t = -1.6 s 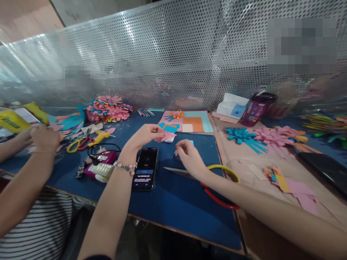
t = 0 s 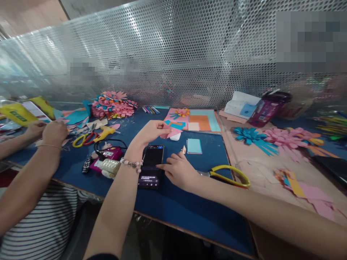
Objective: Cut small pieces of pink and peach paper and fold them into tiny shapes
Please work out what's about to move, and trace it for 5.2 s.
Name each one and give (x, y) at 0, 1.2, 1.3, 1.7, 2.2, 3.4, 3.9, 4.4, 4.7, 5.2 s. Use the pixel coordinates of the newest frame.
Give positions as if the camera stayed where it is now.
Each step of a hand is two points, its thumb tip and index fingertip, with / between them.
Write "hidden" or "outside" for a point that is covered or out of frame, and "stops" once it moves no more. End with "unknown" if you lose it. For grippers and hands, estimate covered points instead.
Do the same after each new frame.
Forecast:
folded pink paper: (173, 132) (168, 125) stops
left hand: (171, 131)/(170, 133) (167, 125)/(167, 125) stops
right hand: (165, 169)/(158, 166) (166, 147)/(162, 153) (166, 146)/(161, 151) (165, 152)/(160, 158) (165, 151)/(162, 158) (165, 151)/(162, 158) (164, 152)/(159, 158) (165, 151)/(161, 158) (164, 155)/(163, 164) (164, 159)/(161, 166)

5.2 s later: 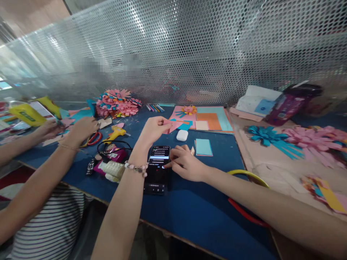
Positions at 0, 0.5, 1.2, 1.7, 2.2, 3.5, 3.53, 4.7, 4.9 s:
folded pink paper: (174, 126) (174, 127) (182, 138) stops
left hand: (172, 125)/(172, 126) (173, 126)/(172, 126) (183, 137)/(182, 137) stops
right hand: (172, 163)/(167, 170) (177, 152)/(171, 161) (190, 138)/(188, 141) (191, 139)/(188, 143) stops

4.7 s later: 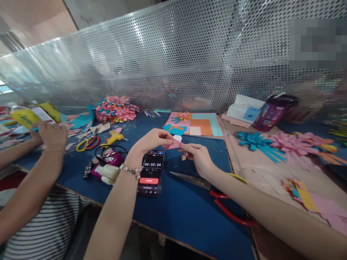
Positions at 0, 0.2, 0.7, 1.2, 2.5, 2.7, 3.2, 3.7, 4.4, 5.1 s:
folded pink paper: (173, 144) (175, 145) (174, 145) (177, 147) (174, 147) (175, 147) (175, 149) (175, 149) (177, 148) (159, 144)
left hand: (175, 143)/(175, 143) (175, 143)/(175, 144) (177, 143)/(177, 145) (178, 144)/(178, 145) (178, 144)/(178, 145) (179, 145)/(179, 145) (179, 145)/(179, 146) (179, 145)/(179, 146) (178, 145)/(179, 146) (159, 142)/(158, 143)
right hand: (183, 145)/(180, 149) (182, 144)/(181, 149) (181, 145)/(177, 149) (179, 146)/(175, 150) (177, 148)/(173, 152) (177, 149)/(173, 153) (177, 149)/(173, 154) (175, 150)/(173, 154) (175, 150)/(171, 153) (173, 158)/(170, 157)

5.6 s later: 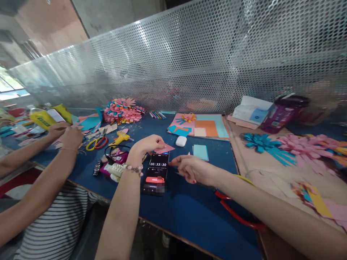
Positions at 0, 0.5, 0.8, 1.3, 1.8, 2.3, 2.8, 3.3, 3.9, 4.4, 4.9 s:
folded pink paper: (165, 149) (165, 152) (164, 152) (166, 149) (185, 141) (205, 146) (208, 148) (206, 148) (209, 155) (205, 148) (207, 153)
left hand: (165, 147)/(164, 148) (164, 150)/(164, 150) (165, 151)/(165, 151) (166, 147)/(166, 148) (183, 139)/(182, 141) (206, 145)/(204, 146) (206, 146)/(206, 148) (206, 147)/(206, 148) (211, 151)/(209, 153) (206, 145)/(203, 146) (209, 150)/(207, 149)
right hand: (181, 169)/(174, 162) (184, 168)/(172, 160) (184, 170)/(172, 160) (183, 170)/(172, 161) (186, 153)/(184, 154) (205, 152)/(204, 156) (207, 152)/(208, 156) (214, 146)/(213, 150) (215, 148)/(213, 147) (208, 158)/(209, 144) (214, 151)/(211, 149)

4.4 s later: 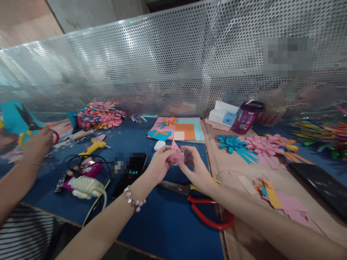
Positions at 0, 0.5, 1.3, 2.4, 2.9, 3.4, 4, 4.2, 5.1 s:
folded pink paper: (177, 153) (179, 157) (183, 155) (168, 137) (178, 144) (179, 147) (183, 147) (187, 151) (195, 161)
large scissors with red and yellow handles: (189, 191) (189, 191) (189, 191) (204, 217) (221, 182) (237, 174) (230, 176) (227, 180) (228, 186)
left hand: (177, 150)/(176, 151) (181, 155)/(180, 153) (180, 157)/(182, 151) (167, 142)/(167, 139) (178, 151)/(174, 148) (182, 152)/(178, 152) (187, 157)/(185, 159) (190, 160)/(189, 161) (198, 170)/(196, 171)
right hand: (179, 163)/(181, 149) (186, 155)/(184, 153) (194, 172)/(198, 173) (238, 258)/(217, 233) (247, 203)/(238, 206) (237, 192)/(225, 199) (233, 187)/(223, 182) (231, 192)/(224, 189) (227, 197)/(220, 193)

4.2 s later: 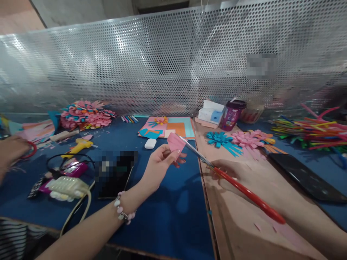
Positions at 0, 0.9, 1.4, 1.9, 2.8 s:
folded pink paper: (176, 143) (183, 152) stops
left hand: (178, 152)/(178, 153) (186, 160)/(184, 161) (187, 161)/(186, 160) (187, 161)/(186, 161) (187, 161)/(187, 163)

